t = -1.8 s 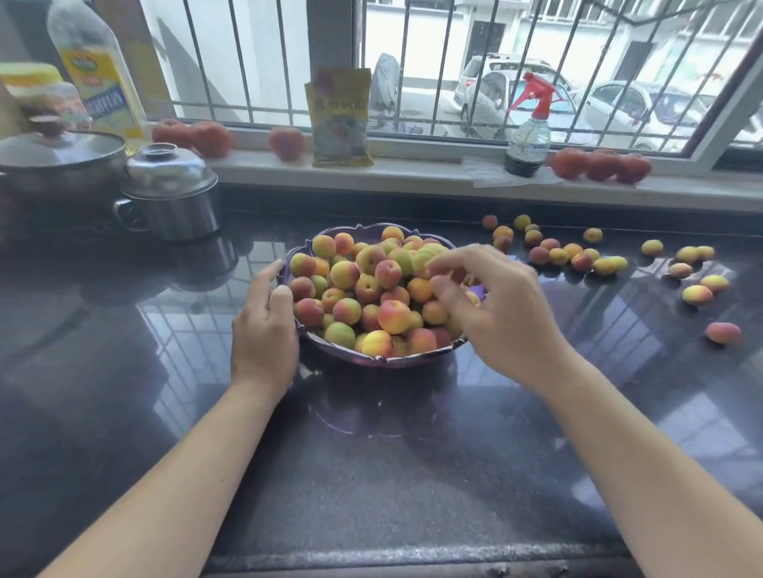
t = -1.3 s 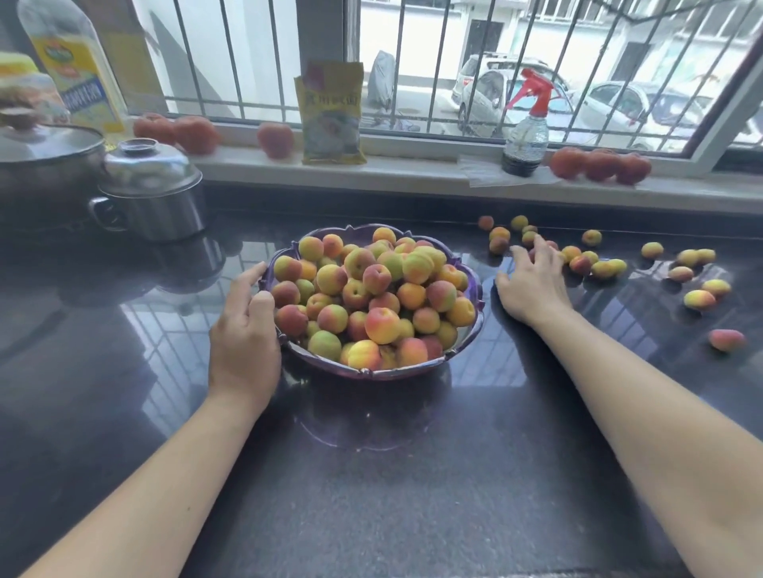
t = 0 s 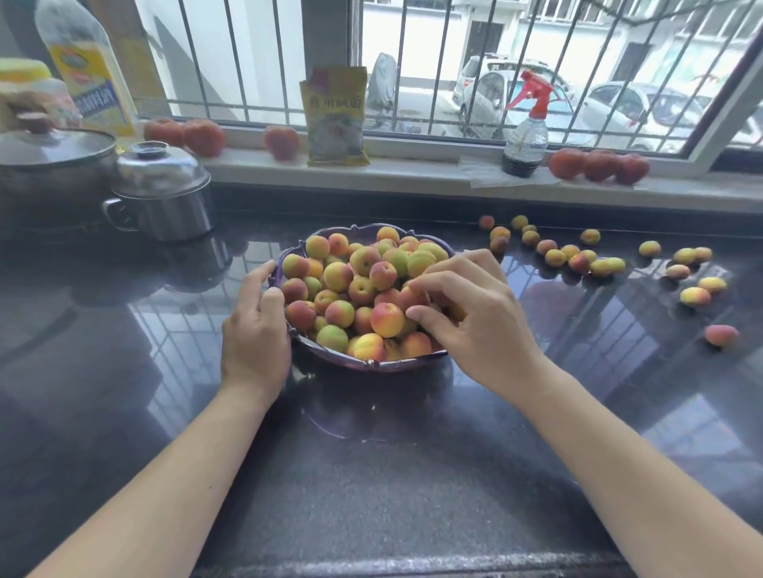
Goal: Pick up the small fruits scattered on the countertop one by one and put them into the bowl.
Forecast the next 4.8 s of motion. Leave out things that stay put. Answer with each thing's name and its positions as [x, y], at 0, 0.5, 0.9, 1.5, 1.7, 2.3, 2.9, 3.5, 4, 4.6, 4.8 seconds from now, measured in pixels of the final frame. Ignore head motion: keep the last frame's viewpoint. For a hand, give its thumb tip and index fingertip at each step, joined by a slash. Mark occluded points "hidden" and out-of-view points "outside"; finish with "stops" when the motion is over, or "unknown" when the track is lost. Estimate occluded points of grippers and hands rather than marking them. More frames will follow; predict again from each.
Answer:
purple fruit bowl: [377, 303] [377, 303] [377, 303] [377, 303] [380, 302] [359, 311] [370, 304] [391, 293] stops
orange blushed apricot: [498, 244] [498, 244] [496, 252] [493, 262] [497, 251] [411, 314] [461, 286] stops
yellow-orange apricot: [500, 234] [500, 234] [500, 234] [500, 234] [500, 234] [500, 234] [500, 234] [500, 234] [489, 243] [438, 275] [438, 275]
left hand: [266, 290]/[277, 257] [266, 290]/[275, 258] [267, 289]/[276, 255] [268, 290]/[271, 255] [269, 293]/[266, 253] [295, 346]/[249, 305] [267, 293]/[271, 272] [280, 250]/[294, 245] [293, 271]/[311, 251] stops
right hand: [410, 304]/[416, 289] [512, 266]/[504, 253] [475, 254]/[482, 235] [486, 265]/[486, 255] [491, 252]/[494, 236] [406, 328]/[408, 304] [520, 322]/[516, 296] [491, 258]/[489, 230] [484, 243]/[482, 233] [461, 269]/[452, 243] [515, 265]/[509, 245]

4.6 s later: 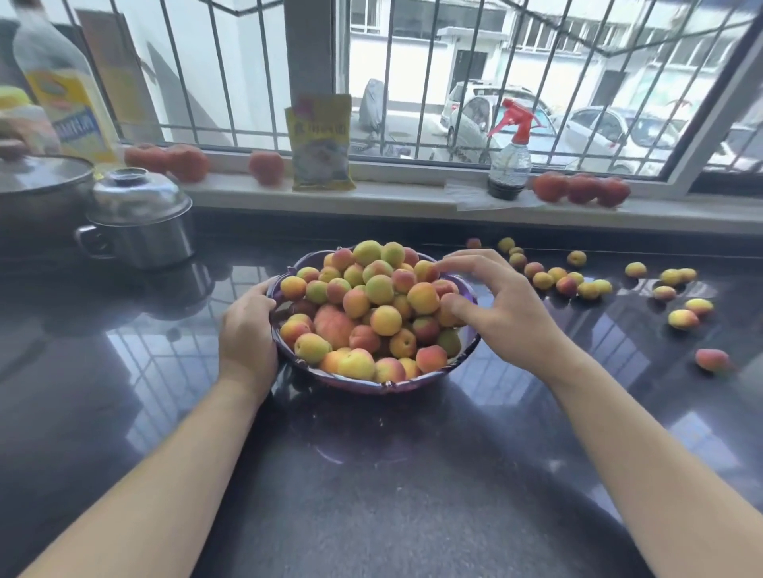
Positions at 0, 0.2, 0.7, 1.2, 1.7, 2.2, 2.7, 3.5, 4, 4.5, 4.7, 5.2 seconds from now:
yellow apricot: [542, 280] [536, 276] [519, 266] [500, 255] [429, 274] stops
pink-red apricot: [534, 271] hidden hidden hidden hidden hidden [524, 293] [405, 346] stops
yellow blushed apricot: [517, 260] [517, 260] [517, 260] [517, 260] [517, 260] [517, 260] [517, 260] [517, 260] [517, 260] [506, 266] [503, 270] [460, 297]
right hand: [445, 298]/[436, 272] [502, 290]/[496, 270] [514, 284]/[524, 280] [493, 253]/[495, 243] [506, 259]/[499, 254] [516, 286]/[527, 277] [522, 298]/[522, 291] [519, 318]/[516, 311] [495, 276]/[502, 259] [503, 267]/[509, 254] [502, 268]/[508, 262] [451, 305]/[463, 290]

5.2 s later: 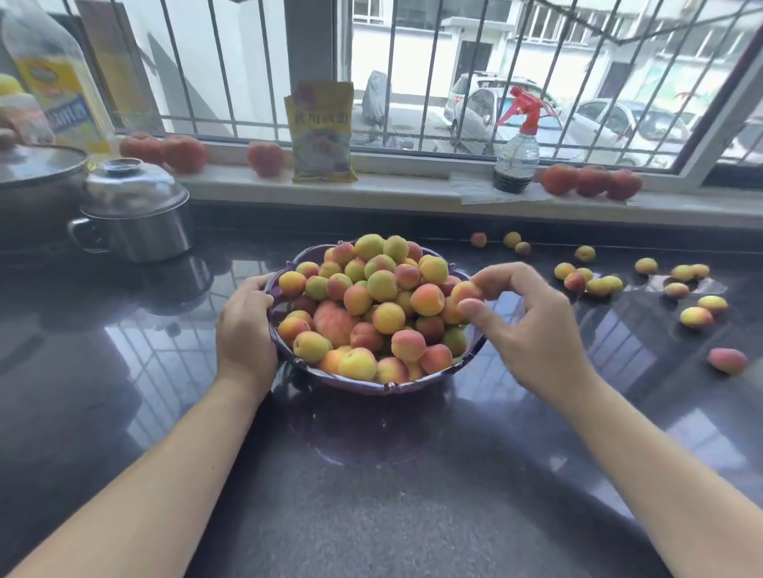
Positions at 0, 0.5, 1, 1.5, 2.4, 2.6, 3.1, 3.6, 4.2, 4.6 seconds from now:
yellow blushed apricot: [466, 294] [443, 329] [462, 340] [462, 340] [462, 340] [462, 340] [462, 340] [462, 340] hidden hidden
red-green apricot: [478, 240] [478, 240] [478, 240] [467, 259] [433, 322] [436, 321] [436, 321] [436, 321] [436, 321] hidden
small blushed apricot: [522, 248] [522, 248] [522, 248] [522, 248] [522, 248] [522, 248] [509, 256] [496, 264] hidden hidden
left hand: [266, 300]/[293, 278] [267, 301]/[293, 279] [266, 299]/[292, 278] [269, 299]/[294, 280] [266, 297]/[291, 279] [266, 296]/[293, 278] [268, 300]/[293, 282] [267, 296]/[290, 281] [266, 284]/[289, 264] [244, 320]/[227, 264]
right hand: [458, 303]/[470, 287] [451, 328]/[453, 310] [523, 310]/[510, 298] [466, 253]/[470, 234] [432, 323]/[430, 301] [504, 278]/[495, 278] [490, 252]/[505, 240] [488, 265]/[479, 258] [408, 305]/[404, 303] [514, 310]/[515, 287]

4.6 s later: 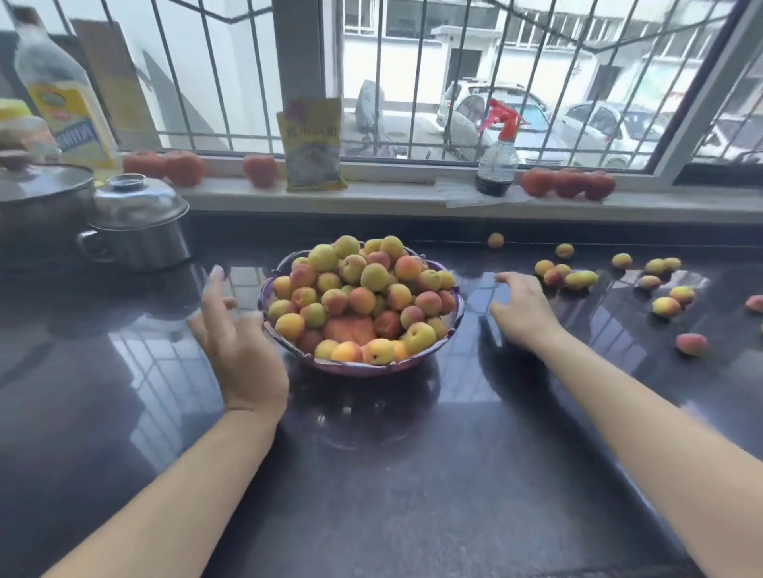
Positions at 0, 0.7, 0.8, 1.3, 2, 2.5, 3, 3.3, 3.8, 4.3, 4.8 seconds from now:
purple fruit bowl: [362, 312] [362, 312] [362, 312] [353, 314] [410, 303] [431, 304] stops
yellow apricot: [495, 241] [474, 240] [469, 245] [391, 316] [483, 310] stops
dark red apricot: [553, 278] [553, 278] [553, 278] [553, 278] [553, 278] [547, 279] [517, 268] [494, 294] stops
yellow-orange apricot: [544, 268] [544, 268] [544, 268] [544, 268] [544, 268] [544, 268] [542, 268] [541, 268] [539, 268] [485, 283] [461, 320]
left hand: [243, 316]/[227, 267] [255, 303]/[271, 272] [258, 303]/[272, 274] [262, 298]/[275, 275] [338, 314]/[327, 304] [348, 302]/[339, 278] [355, 303]/[353, 283] [349, 283]/[339, 263] [351, 283]/[349, 262] stops
right hand: [495, 304]/[496, 283] [478, 249]/[472, 244] [471, 253]/[465, 246] [389, 323]/[384, 309] [561, 332]/[558, 315] [545, 281]/[557, 273] [514, 269]/[518, 265] [547, 258]/[541, 259] [541, 273]/[542, 260] [484, 294]/[484, 274] [568, 271]/[562, 258]

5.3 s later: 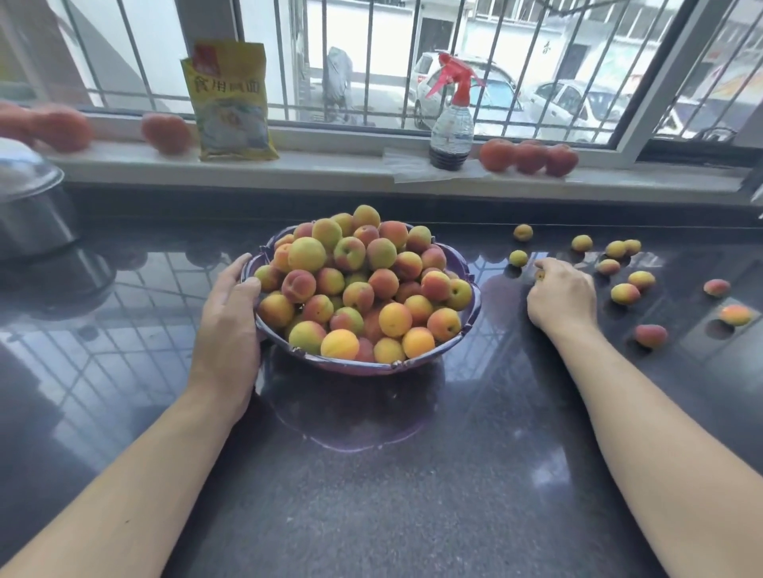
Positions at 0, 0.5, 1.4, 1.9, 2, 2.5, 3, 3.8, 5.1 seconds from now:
golden apricot: [540, 271] [459, 256] [379, 347] stops
yellow-green apricot: hidden hidden hidden [449, 255] [418, 277] [409, 288] stops
green blushed apricot: [517, 257] [517, 257] [517, 257] [517, 257] [517, 257] hidden hidden [384, 281] [375, 314]
large pink-red apricot: [650, 336] [650, 336] [650, 336] [650, 336] [650, 336] [650, 336] [650, 336] [650, 336] [389, 262]
right hand: [546, 277]/[541, 264] [448, 260]/[450, 237] [558, 284]/[562, 277] [436, 251]/[440, 229] [404, 278]/[407, 260] [481, 236]/[473, 232] [507, 264]/[508, 244] [378, 296]/[376, 271] [370, 269]/[367, 246]

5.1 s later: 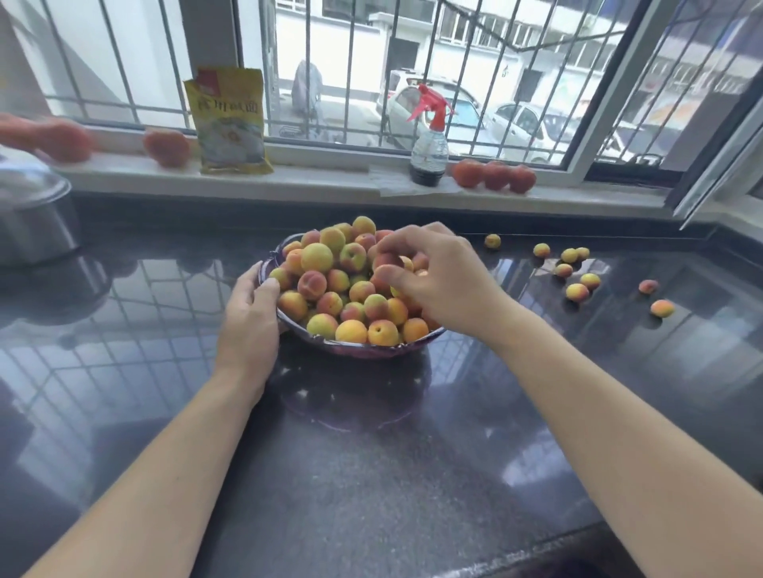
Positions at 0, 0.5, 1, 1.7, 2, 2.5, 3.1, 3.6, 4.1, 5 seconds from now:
large pink-red apricot: [386, 265] [381, 287] stops
small yellow apricot: [492, 241] [492, 241] [477, 239] hidden hidden hidden hidden hidden hidden hidden
yellow-red apricot: [577, 292] [577, 292] [577, 292] [577, 292] [577, 292] [581, 284] [463, 241] [421, 276] stops
yellow blushed apricot: [590, 281] [590, 281] [590, 281] [590, 281] [590, 281] [590, 281] [590, 281] [590, 281] [590, 279] [485, 270]
left hand: [275, 277]/[288, 263] [272, 280]/[282, 264] [271, 292]/[282, 274] [275, 279]/[290, 264] [276, 284]/[306, 273] [342, 288]/[356, 272] [349, 297]/[341, 278] [349, 288]/[338, 277] [345, 292]/[349, 282] [338, 291]/[343, 286]
right hand: [378, 268]/[374, 249] [473, 276]/[471, 262] [478, 247]/[475, 242] [414, 250]/[407, 249] [516, 289]/[514, 278] [568, 301]/[558, 293] [452, 254]/[455, 230] [476, 253]/[472, 242] [575, 287]/[584, 279] [485, 285]/[495, 263]

